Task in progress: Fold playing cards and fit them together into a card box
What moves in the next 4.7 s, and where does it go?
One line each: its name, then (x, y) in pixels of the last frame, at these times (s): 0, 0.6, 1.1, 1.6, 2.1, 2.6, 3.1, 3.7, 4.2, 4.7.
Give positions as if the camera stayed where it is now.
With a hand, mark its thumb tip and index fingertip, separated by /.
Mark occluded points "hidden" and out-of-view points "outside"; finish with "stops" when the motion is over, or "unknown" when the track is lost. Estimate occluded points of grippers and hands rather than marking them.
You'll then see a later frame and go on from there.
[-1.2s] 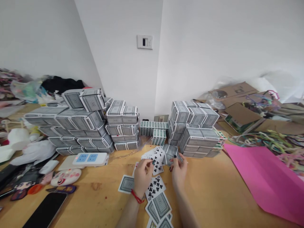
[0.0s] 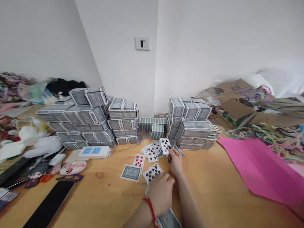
black-pip playing card (spades): (165, 146) (166, 146) (167, 146) (157, 152) (158, 154) (158, 154) (157, 152) hidden hidden hidden
ten of clubs card: (152, 174) (137, 160) (134, 159) stops
face-down playing card: (156, 185) (152, 178) stops
face-down playing card: (170, 220) (154, 195) (142, 176) stops
left hand: (171, 187)/(175, 184) (148, 173)/(152, 162) (153, 155)/(153, 146) (148, 151)/(144, 143) (153, 155)/(151, 143) (151, 154)/(152, 144) (150, 152)/(150, 150) (150, 154)/(151, 153) (150, 153)/(151, 151) (147, 152)/(149, 151)
right hand: (170, 150)/(170, 154) (170, 149)/(170, 153) (171, 149)/(171, 154) (160, 154)/(159, 153) (161, 153)/(160, 156) (158, 154)/(158, 154) (158, 154)/(158, 155) (159, 153)/(157, 152) (159, 153)/(157, 154) (159, 154)/(156, 155)

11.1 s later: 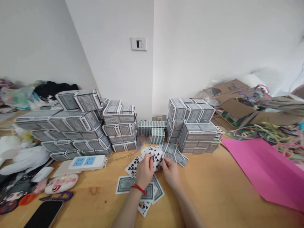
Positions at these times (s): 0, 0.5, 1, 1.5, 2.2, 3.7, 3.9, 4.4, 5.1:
left hand: (152, 160)/(152, 160) (149, 159)/(150, 157) (148, 159)/(149, 156) (149, 159)/(150, 157) (149, 159)/(150, 156) (150, 159)/(150, 157) (150, 159)/(150, 157) (151, 159)/(152, 158) (150, 159)/(150, 166)

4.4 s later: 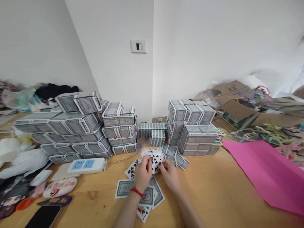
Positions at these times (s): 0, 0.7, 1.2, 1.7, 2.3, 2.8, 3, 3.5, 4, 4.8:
left hand: (151, 162)/(152, 161) (150, 162)/(150, 168) (150, 161)/(152, 166) (151, 162)/(151, 169) (151, 163)/(153, 164) (153, 163)/(155, 165) (154, 164)/(155, 165) (154, 164)/(155, 164) (153, 164)/(155, 164) (151, 162)/(153, 162)

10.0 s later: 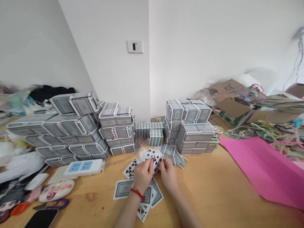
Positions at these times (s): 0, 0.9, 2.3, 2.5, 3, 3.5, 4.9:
black-pip playing card (clubs): (156, 163) (153, 160) (153, 165) (150, 162) (149, 166) (155, 160) (155, 167)
left hand: (152, 162)/(153, 164) (148, 160)/(149, 162) (151, 162)/(151, 167) (156, 163)/(153, 159) (153, 161)/(152, 159) (149, 157)/(149, 152) (151, 161)/(150, 160)
right hand: (161, 160)/(160, 163) (158, 162)/(158, 164) (157, 163)/(161, 167) (153, 168)/(157, 169) (152, 171)/(155, 170) (159, 161)/(160, 161) (161, 161)/(161, 161)

